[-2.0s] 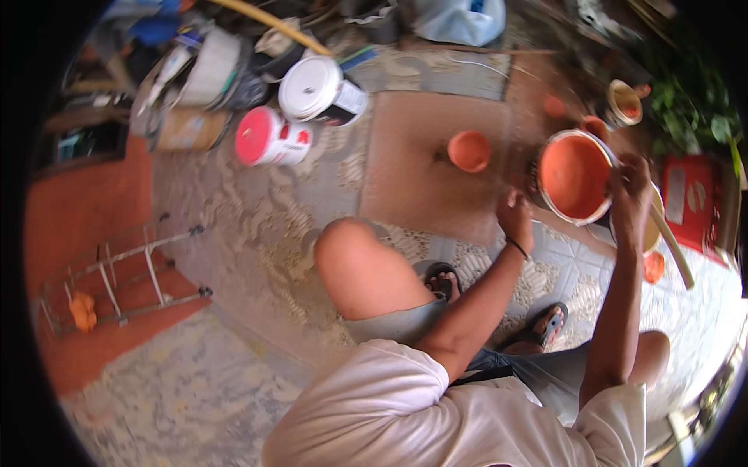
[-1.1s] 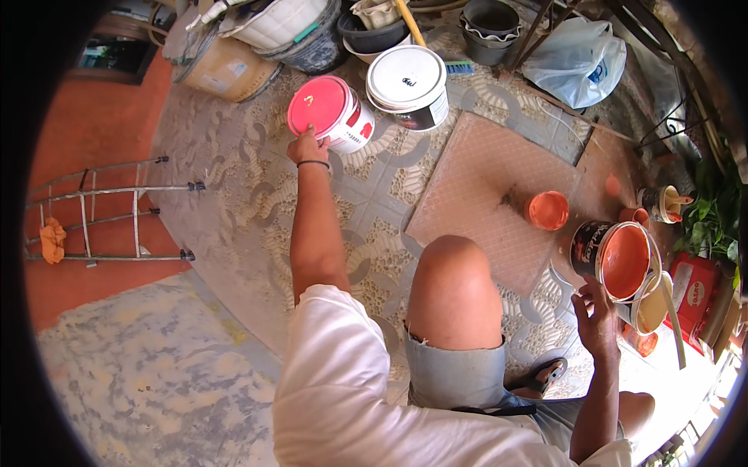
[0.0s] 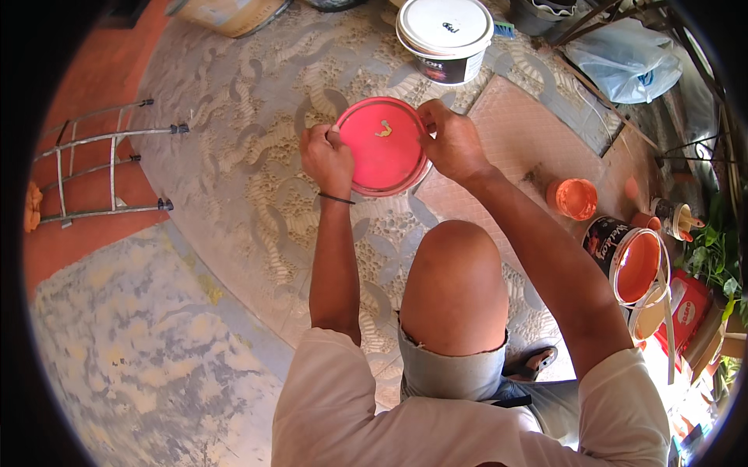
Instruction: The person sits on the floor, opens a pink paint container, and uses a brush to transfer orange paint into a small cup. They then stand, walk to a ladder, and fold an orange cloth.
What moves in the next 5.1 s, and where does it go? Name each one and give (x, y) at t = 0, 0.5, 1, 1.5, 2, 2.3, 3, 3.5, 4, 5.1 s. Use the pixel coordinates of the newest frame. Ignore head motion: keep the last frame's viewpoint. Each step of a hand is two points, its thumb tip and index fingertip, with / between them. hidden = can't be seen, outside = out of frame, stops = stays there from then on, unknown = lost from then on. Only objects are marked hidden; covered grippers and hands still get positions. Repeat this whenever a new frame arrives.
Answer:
white paint tub with pink lid: (381, 146) (380, 138) (360, 82) (342, 49) (352, 39) (323, 39) (511, 81) stops
long cream stirring pipe: (670, 333) (670, 333) (670, 333) (670, 333) (670, 333) (670, 333) (670, 333) (670, 333) (670, 333) (688, 354)
left hand: (334, 129)/(331, 128) (331, 119)/(335, 122) (304, 84)/(313, 83) (314, 61)/(307, 69) (315, 44)/(316, 48) (294, 47)/(295, 49) (657, 115)/(662, 82) (689, 269)/(704, 242) (492, 178)/(509, 139) (548, 209)/(541, 174)
right hand: (422, 134)/(423, 110) (444, 120)/(447, 106) (523, 281)/(520, 271) (544, 309)/(547, 294) (534, 317)/(540, 301) (542, 312)/(551, 294) (626, 345)/(624, 342) (639, 353)/(639, 346) (644, 339)/(640, 337) (690, 348)/(691, 343)

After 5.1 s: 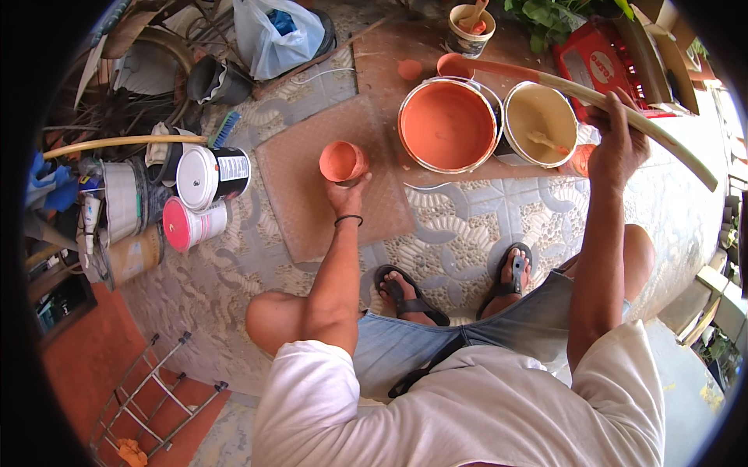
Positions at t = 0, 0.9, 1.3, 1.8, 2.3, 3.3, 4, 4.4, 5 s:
long cream stirring pipe: (614, 107) (498, 113) (500, 108) (560, 142) (569, 146) (567, 153) stops
wide wooden paintbrush with orange tip: (475, 14) (475, 14) (475, 14) (475, 14) (475, 14) (475, 14) (492, 3) (505, 13) (481, 12)
left hand: (369, 174)/(342, 161) (374, 164)/(344, 153) (370, 164)/(344, 154) (369, 171)/(340, 157) (402, 180)/(404, 184) (394, 182)/(398, 184) (387, 221)/(393, 216) stops
right hand: (613, 97)/(613, 89) (467, 116)/(469, 111) (475, 113)/(468, 96) (521, 132)/(527, 126) (504, 157)/(525, 127) (516, 32)/(529, 31) outside outside/(523, 2) (479, 0)/(481, 5)

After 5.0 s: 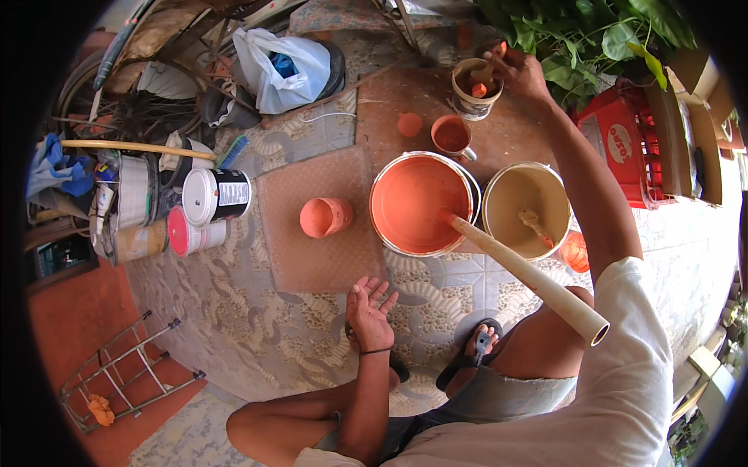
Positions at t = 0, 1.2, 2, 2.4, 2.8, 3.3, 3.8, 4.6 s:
wide wooden paintbrush with orange tip: (487, 68) (505, 75) (501, 73) (507, 75) (507, 74) (507, 75) (503, 76) (485, 78)
left hand: (355, 286)/(366, 278) (355, 285)/(366, 277) (355, 283)/(366, 275) (356, 285)/(367, 276) (356, 286)/(367, 277) (354, 288)/(366, 277) (343, 290)/(350, 280) (343, 291)/(348, 280)
right hand: (488, 53)/(492, 57) (546, 57)/(539, 67) (535, 52)/(530, 61) (555, 67)/(546, 77) (558, 68)/(546, 75) (557, 74)/(546, 73) (544, 70)/(535, 72) (491, 56)/(505, 58)

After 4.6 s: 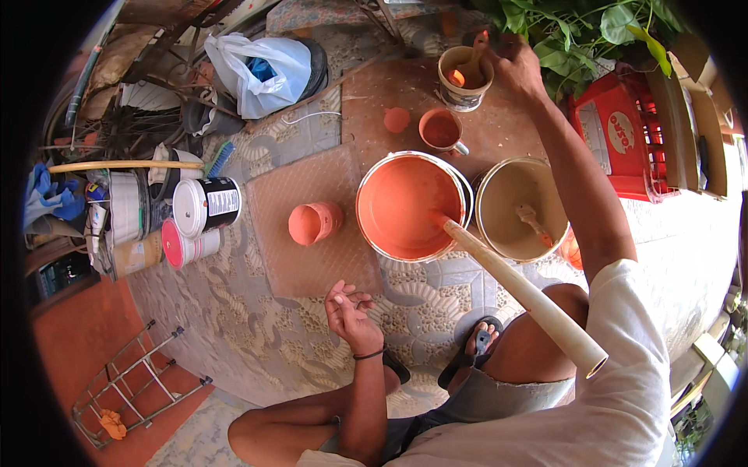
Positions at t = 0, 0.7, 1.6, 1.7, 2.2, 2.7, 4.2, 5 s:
wide wooden paintbrush with orange tip: (476, 63) (501, 55) (511, 53) (510, 53) (497, 54) (471, 58) (493, 67) (502, 78)
left hand: (335, 294)/(340, 282) (342, 290)/(348, 277) (341, 293)/(349, 278) (341, 293)/(349, 278) (342, 293)/(349, 277) (339, 292)/(346, 277) (465, 89)/(461, 45) (466, 94)/(462, 50)
right hand: (482, 39)/(498, 41) (540, 31)/(533, 34) (562, 46)/(547, 47) (561, 45)/(546, 46) (534, 34)/(527, 37) (459, 59)/(474, 41) (502, 63)/(501, 63) (513, 74)/(514, 72)

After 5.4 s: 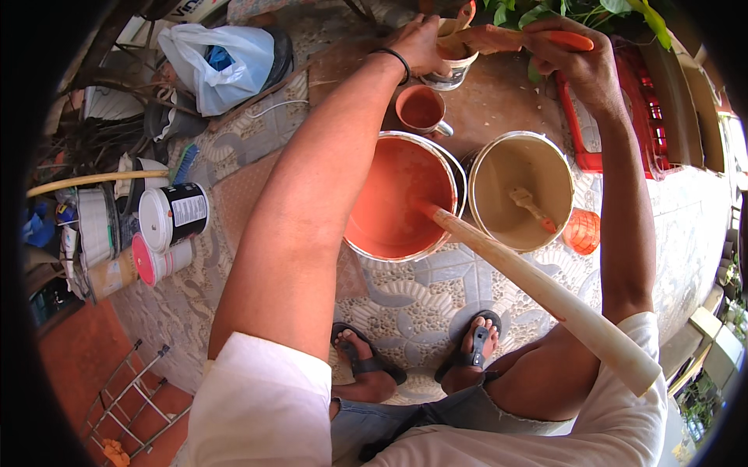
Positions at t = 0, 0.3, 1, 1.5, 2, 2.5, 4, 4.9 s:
wide wooden paintbrush with orange tip: (505, 41) (494, 53) (507, 64) (507, 70) (493, 49) (500, 66) (512, 63) (504, 67)
right hand: (529, 42)/(524, 31) (517, 67)/(512, 50) (530, 87)/(526, 69) (540, 92)/(535, 92) (527, 80)/(522, 66) (543, 99)/(534, 80) (541, 88)/(543, 92) (527, 84)/(525, 90)

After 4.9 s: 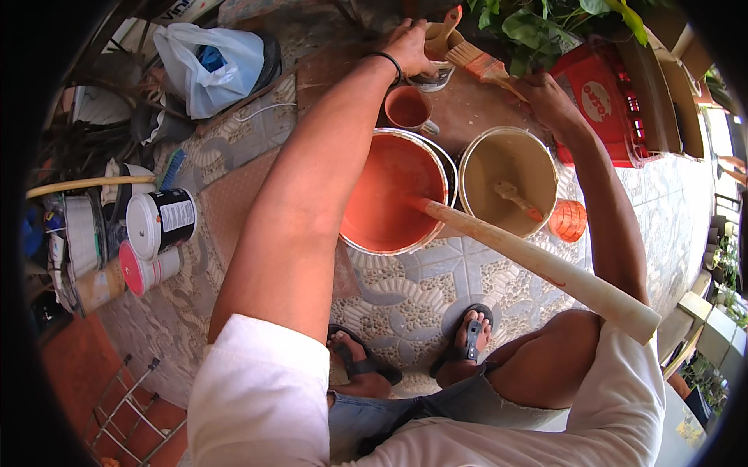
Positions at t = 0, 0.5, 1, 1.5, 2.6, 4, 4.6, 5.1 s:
wide wooden paintbrush with orange tip: (486, 68) (482, 57) (503, 77) (489, 63) (515, 45) (517, 6) (513, 7) (489, 24)
left hand: (433, 75)/(425, 26) (435, 74)/(426, 26) (436, 74)/(425, 25) (437, 76)/(427, 26) outside (260, 280)/(265, 277) (265, 274)/(268, 271) (306, 245)/(271, 248)
right hand: (508, 83)/(506, 89) (512, 81)/(518, 80) (527, 98)/(534, 101) (520, 90)/(522, 80) (540, 69)/(543, 81) (512, 55)/(519, 47) (508, 46)/(520, 47) (508, 62)/(511, 60)

